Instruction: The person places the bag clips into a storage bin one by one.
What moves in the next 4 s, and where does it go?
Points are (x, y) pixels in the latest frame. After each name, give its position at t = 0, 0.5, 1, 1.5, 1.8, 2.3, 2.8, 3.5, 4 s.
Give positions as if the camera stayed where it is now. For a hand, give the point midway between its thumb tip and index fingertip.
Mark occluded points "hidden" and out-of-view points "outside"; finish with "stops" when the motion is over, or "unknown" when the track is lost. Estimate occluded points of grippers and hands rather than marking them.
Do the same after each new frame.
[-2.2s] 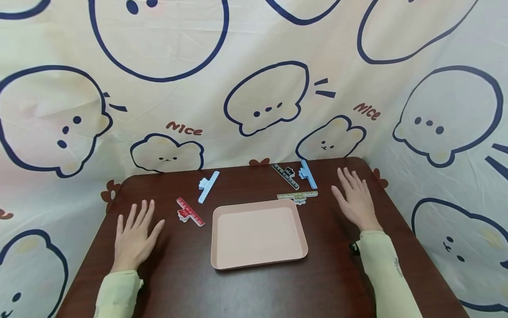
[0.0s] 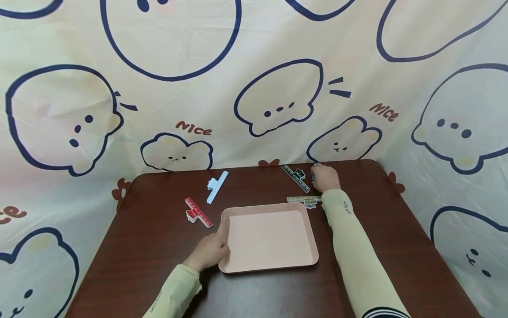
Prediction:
light blue bag clip: (314, 175) (319, 174) (322, 178) (317, 179) (315, 182) (309, 179) (295, 186) (277, 194) (262, 204)
right hand: (308, 179) (315, 176) (316, 171) (314, 171) (312, 175) (309, 176) (296, 183) (277, 190) (262, 200)

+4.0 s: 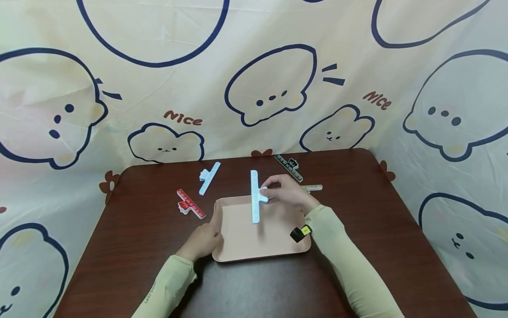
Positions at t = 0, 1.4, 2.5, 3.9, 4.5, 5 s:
light blue bag clip: (256, 196) (236, 219) (229, 228) (226, 231) stops
right hand: (255, 192) (235, 213) (228, 222) (223, 225) stops

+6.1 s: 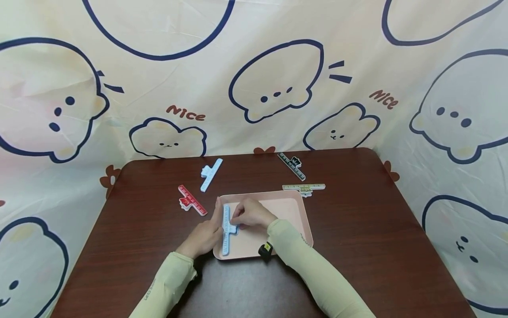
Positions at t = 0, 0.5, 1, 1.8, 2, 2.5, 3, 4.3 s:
right hand: (226, 223) (237, 201) (278, 157) (288, 162) (288, 164) (288, 167) (289, 163) (284, 165)

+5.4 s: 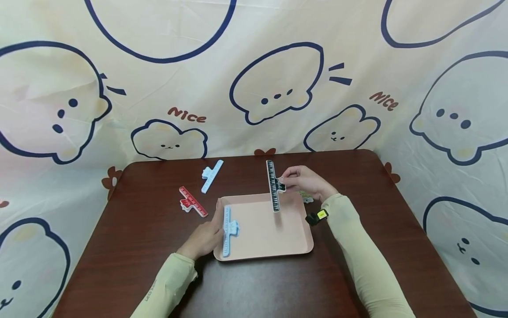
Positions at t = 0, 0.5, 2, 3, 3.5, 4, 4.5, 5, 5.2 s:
black bag clip: (274, 186) (272, 190) (257, 209) (250, 219) (248, 224) (247, 225) (244, 228) stops
right hand: (275, 181) (273, 185) (257, 204) (249, 213) (248, 218) (247, 218) (244, 222) stops

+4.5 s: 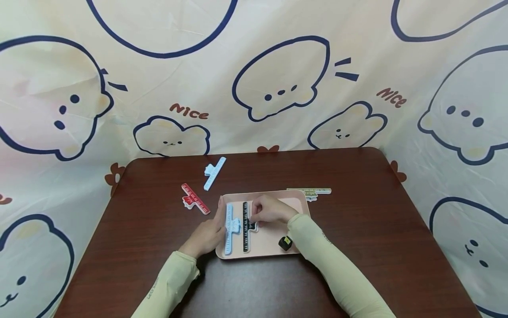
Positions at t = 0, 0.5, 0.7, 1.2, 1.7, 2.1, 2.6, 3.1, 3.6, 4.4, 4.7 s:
right hand: (247, 220) (246, 220) (246, 220) (247, 220) (253, 196) (271, 178) (279, 183) (289, 184) (296, 189) (299, 194) (301, 193)

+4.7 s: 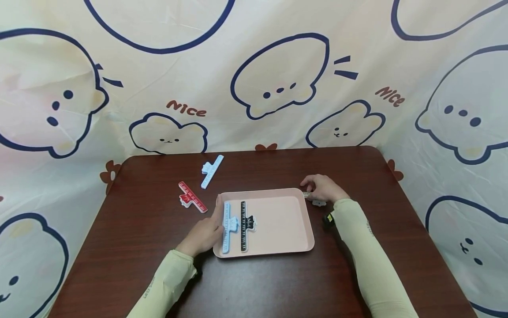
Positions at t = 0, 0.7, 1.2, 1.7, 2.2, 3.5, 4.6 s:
yellow-green bag clip: (317, 198) (319, 189) (314, 174) (313, 176) (312, 181) (311, 178) (303, 175)
right hand: (299, 192) (306, 174) (315, 166) (316, 176) (310, 179) (311, 174) (304, 168)

